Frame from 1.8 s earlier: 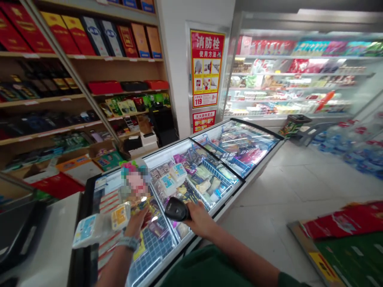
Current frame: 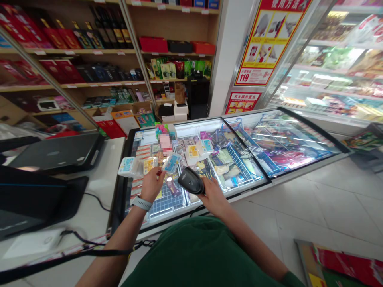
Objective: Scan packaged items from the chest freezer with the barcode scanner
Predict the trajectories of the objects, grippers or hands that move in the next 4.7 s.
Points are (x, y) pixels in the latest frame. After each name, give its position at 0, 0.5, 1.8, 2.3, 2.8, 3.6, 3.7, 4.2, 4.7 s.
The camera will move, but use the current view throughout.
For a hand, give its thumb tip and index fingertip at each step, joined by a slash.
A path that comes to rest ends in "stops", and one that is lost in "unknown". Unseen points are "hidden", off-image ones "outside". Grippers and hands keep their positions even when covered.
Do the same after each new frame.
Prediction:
black handheld barcode scanner: (191, 181) (191, 181) (193, 181) (199, 181) (211, 183) (200, 182) (195, 184) (185, 184) (190, 183)
clear packet with blue label: (171, 163) (171, 164) (148, 165) (151, 165) (151, 165) hidden hidden hidden hidden
clear packet with blue label: (206, 146) (206, 146) (206, 146) (206, 146) (207, 145) (173, 158) (168, 163) (157, 169) (149, 160)
left hand: (165, 171)/(163, 171) (165, 172)/(163, 172) (145, 172)/(146, 174) unknown
right hand: (199, 191)/(197, 186) (200, 191)/(197, 186) (199, 191)/(198, 186) (205, 191)/(205, 186) (215, 195)/(217, 191) (207, 194)/(207, 190) (203, 194)/(202, 189) (196, 194)/(192, 190) (199, 192)/(196, 188)

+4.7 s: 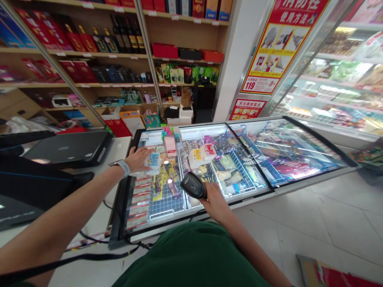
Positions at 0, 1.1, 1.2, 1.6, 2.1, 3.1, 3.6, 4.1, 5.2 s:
black handheld barcode scanner: (194, 186) (204, 184) (205, 184) (210, 185) (207, 184) (197, 184) (200, 184) (202, 185) (211, 185)
clear packet with yellow label: (197, 155) (197, 155) (197, 155) (197, 155) (186, 158) (171, 174) (168, 169) stops
left hand: (150, 168)/(154, 151) (193, 161)/(186, 165) (196, 159)/(190, 165) (195, 158)/(193, 160) (181, 159)/(180, 160) (166, 177)/(164, 181) (164, 172)/(164, 174) (167, 173)/(166, 175) unknown
right hand: (202, 196)/(200, 191) (208, 195)/(210, 191) (209, 195)/(211, 192) (213, 196)/(215, 192) (212, 196)/(213, 193) (202, 194)/(202, 190) (206, 195)/(206, 191) (206, 195)/(208, 191) (215, 197)/(216, 192)

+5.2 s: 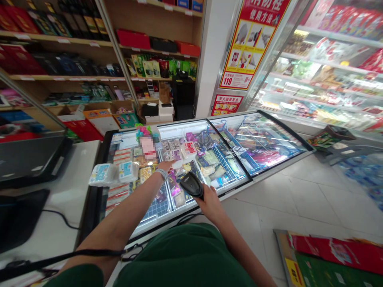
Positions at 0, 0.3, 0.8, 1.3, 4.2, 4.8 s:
black handheld barcode scanner: (191, 185) (189, 185) (180, 186) (174, 186) (190, 185) (182, 186)
clear packet with purple label: (177, 155) (174, 158) (155, 171) (146, 175) (146, 174) hidden
clear packet with blue label: hidden hidden (174, 157) (174, 157) (175, 157) (160, 168)
right hand: (196, 197)/(197, 191) (195, 197)/(195, 191) (186, 196)/(187, 192) (180, 195)/(181, 190) (195, 196)/(195, 190) (188, 196)/(189, 192)

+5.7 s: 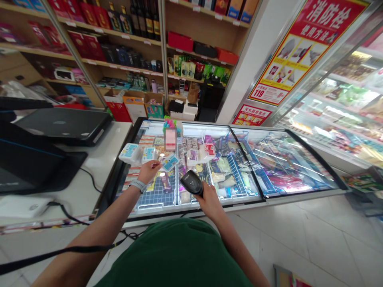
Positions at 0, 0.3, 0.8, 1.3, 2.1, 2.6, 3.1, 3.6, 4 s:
black handheld barcode scanner: (191, 183) (191, 182) (192, 182) (194, 184) (202, 182) (211, 186) (201, 184) (190, 183) (191, 183)
clear packet with purple label: (193, 155) (193, 155) (193, 155) (193, 155) (193, 155) (194, 155) (180, 158) (168, 161) (169, 162)
left hand: (163, 166)/(161, 166) (163, 166)/(161, 166) (164, 167)/(162, 171) (163, 166)/(162, 168) (176, 165)/(175, 167) (192, 159)/(190, 159) (175, 161)/(173, 162) (162, 166)/(161, 164) (163, 166)/(161, 165)
right hand: (196, 193)/(197, 188) (197, 193)/(197, 189) (197, 193)/(197, 187) (200, 196)/(199, 190) (206, 194)/(206, 187) (213, 197)/(214, 192) (204, 196)/(205, 190) (195, 193)/(194, 187) (196, 194)/(195, 188)

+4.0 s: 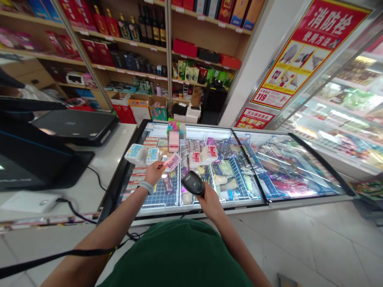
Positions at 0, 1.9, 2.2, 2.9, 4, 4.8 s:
black handheld barcode scanner: (193, 183) (208, 188) (209, 189) (199, 184) (196, 184) (195, 183)
clear packet with red label: (196, 157) (196, 157) hidden hidden (173, 164) (171, 164)
right hand: (199, 194)/(198, 189) (211, 200)/(211, 193) (213, 201)/(213, 195) (203, 196)/(204, 190) (201, 195)/(201, 189) (201, 194)/(200, 188)

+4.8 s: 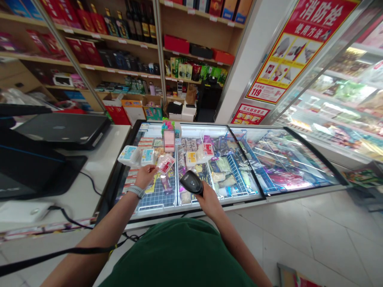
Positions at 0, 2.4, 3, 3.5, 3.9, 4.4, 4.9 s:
black handheld barcode scanner: (191, 183) (202, 188) (192, 184) stops
clear packet with yellow label: (192, 157) (190, 159) (169, 166) (163, 168) (163, 168) (162, 168) hidden
left hand: (160, 169)/(158, 170) (185, 160)/(184, 161) (164, 170)/(162, 170) (158, 171)/(155, 172) stops
right hand: (197, 193)/(197, 187) (206, 199)/(207, 194) (197, 194)/(197, 189) stops

